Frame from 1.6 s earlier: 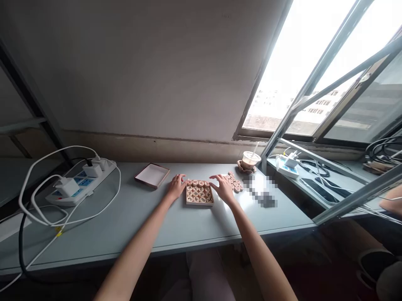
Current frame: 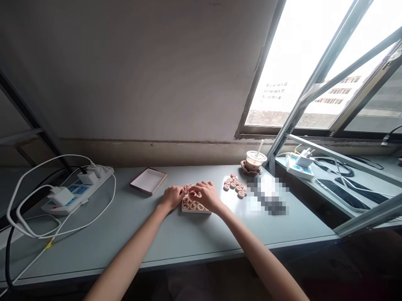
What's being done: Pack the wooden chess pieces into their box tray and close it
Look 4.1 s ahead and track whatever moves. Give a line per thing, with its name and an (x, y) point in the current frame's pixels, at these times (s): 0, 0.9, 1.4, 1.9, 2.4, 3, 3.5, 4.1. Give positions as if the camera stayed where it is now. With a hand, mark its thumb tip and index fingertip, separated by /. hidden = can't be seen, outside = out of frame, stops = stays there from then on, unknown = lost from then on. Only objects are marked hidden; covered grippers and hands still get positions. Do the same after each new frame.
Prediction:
round wooden chess piece: hidden (227, 184) (218, 186) (194, 188) hidden hidden hidden hidden
round wooden chess piece: hidden hidden hidden hidden (224, 181) (206, 176) hidden hidden
round wooden chess piece: hidden hidden hidden hidden hidden hidden (225, 178) (206, 177)
left hand: (188, 188)/(182, 196) (191, 193)/(182, 198) (189, 194)/(178, 206) (185, 198)/(180, 207) (185, 188)/(183, 195) (186, 181)/(184, 189) stops
right hand: (190, 195)/(191, 192) (229, 186)/(226, 185) (217, 187)/(215, 185) (194, 192)/(194, 190) (223, 179)/(223, 181) (208, 177)/(205, 175) (224, 176)/(223, 180) (208, 179)/(206, 176)

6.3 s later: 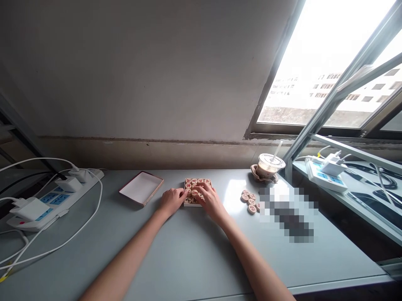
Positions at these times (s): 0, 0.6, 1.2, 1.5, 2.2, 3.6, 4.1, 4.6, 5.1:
round wooden chess piece: hidden (244, 197) (205, 192) (202, 194) hidden hidden hidden hidden hidden
round wooden chess piece: hidden hidden hidden hidden hidden hidden (224, 193) (209, 192) hidden
right hand: (197, 194)/(192, 191) (242, 190)/(244, 187) (205, 192)/(204, 190) (203, 194)/(204, 192) (234, 194)/(237, 196) (238, 191)/(242, 185) (226, 191)/(222, 182) (209, 191)/(208, 189) (208, 192)/(205, 189)

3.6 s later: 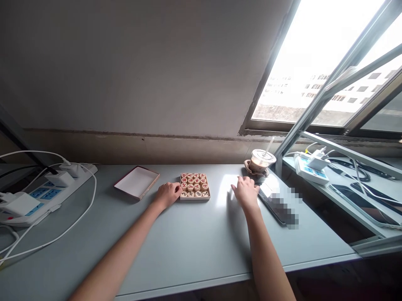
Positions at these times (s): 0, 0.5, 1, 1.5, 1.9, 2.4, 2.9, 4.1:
round wooden chess piece: hidden (219, 187) (205, 185) hidden hidden hidden hidden hidden
round wooden chess piece: hidden hidden hidden (206, 186) (188, 192) (185, 192) (185, 195) hidden
round wooden chess piece: hidden hidden hidden hidden (226, 192) (226, 192) hidden (195, 190)
right hand: (232, 184)/(236, 178) (221, 185)/(217, 176) (204, 184)/(204, 182) (204, 186)/(200, 183) (188, 195)/(184, 189) (187, 192)/(185, 187) (198, 184)/(199, 183) (196, 188)/(198, 196)

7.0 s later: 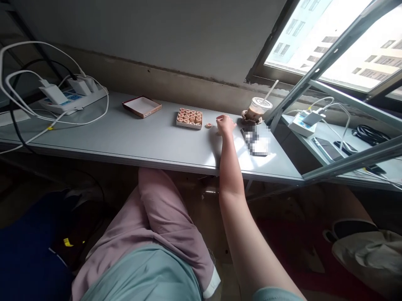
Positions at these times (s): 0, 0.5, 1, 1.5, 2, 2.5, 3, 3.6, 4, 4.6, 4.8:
printed cardboard box lid: (142, 106) (142, 106) (142, 106) (142, 106) (142, 106) (142, 106) (142, 106) (141, 105) (168, 84) (190, 109) (187, 113)
round wooden chess piece: (208, 125) (204, 127) (197, 115) (195, 119) (191, 119) (192, 119) (192, 119) (192, 119) (192, 119) hidden hidden
round wooden chess piece: (220, 132) (220, 132) (220, 132) (220, 132) (215, 125) (209, 119) (203, 118) (198, 119) (197, 118) hidden hidden
right hand: (218, 121)/(215, 121) (204, 127)/(204, 125) (198, 114)/(198, 114) (193, 118)/(194, 118) (194, 116)/(194, 120) (204, 117)/(208, 119) (202, 118)/(203, 119) (197, 120)/(197, 120) (201, 107)/(202, 103) (200, 112)/(204, 103) (194, 117)/(194, 108)

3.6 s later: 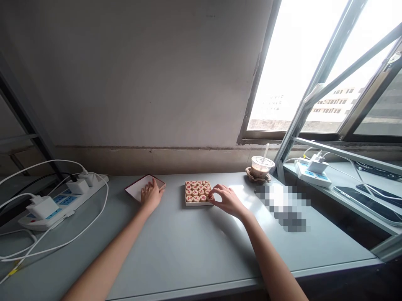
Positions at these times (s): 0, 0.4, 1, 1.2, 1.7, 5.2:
printed cardboard box lid: (144, 188) (175, 173) (200, 189) (196, 191) (197, 191) (199, 193)
left hand: (161, 189)/(156, 182) (165, 170)/(167, 171) (187, 178)/(181, 166) (184, 183)/(184, 171) (200, 186)/(190, 172) unknown
right hand: (210, 198)/(209, 197) (213, 186)/(211, 178) (211, 189)/(212, 176) (205, 194)/(202, 182) (202, 195)/(204, 184) (220, 190)/(215, 181)

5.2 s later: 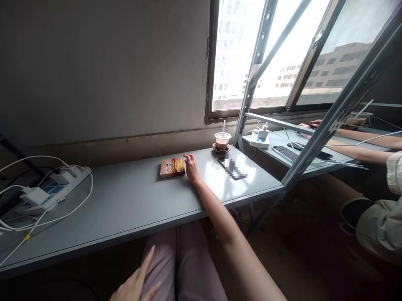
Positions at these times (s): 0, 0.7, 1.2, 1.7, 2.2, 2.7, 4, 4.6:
printed cardboard box lid: (172, 167) (172, 167) (172, 167) (172, 167) (172, 167) (167, 158) (130, 170) (130, 170)
right hand: (186, 162)/(182, 156) (186, 163)/(181, 163) (186, 165)/(180, 166) (183, 165)/(182, 165) (181, 166)/(182, 166) (175, 168)/(179, 154) (181, 160)/(180, 153) (180, 164)/(178, 162)

